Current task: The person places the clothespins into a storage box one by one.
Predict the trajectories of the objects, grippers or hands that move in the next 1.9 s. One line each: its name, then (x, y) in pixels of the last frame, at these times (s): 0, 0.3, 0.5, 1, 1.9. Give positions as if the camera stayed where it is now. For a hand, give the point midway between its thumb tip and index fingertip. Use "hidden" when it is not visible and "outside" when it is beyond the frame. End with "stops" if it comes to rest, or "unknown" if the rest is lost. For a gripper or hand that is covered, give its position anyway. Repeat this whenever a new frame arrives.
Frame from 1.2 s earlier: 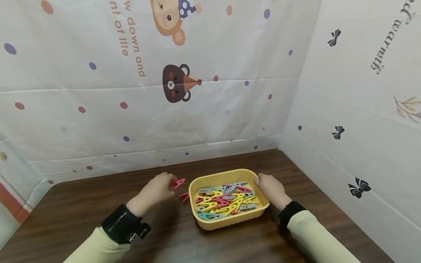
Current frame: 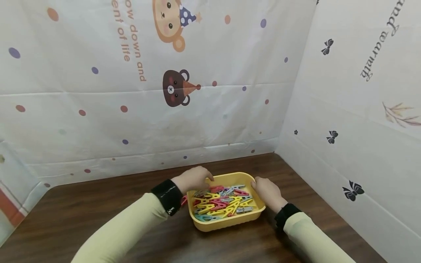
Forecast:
red clothespin: (184, 199) (184, 199) (184, 199) (184, 197) (206, 192)
left hand: (211, 187) (187, 181) (179, 194) (181, 203) (206, 196)

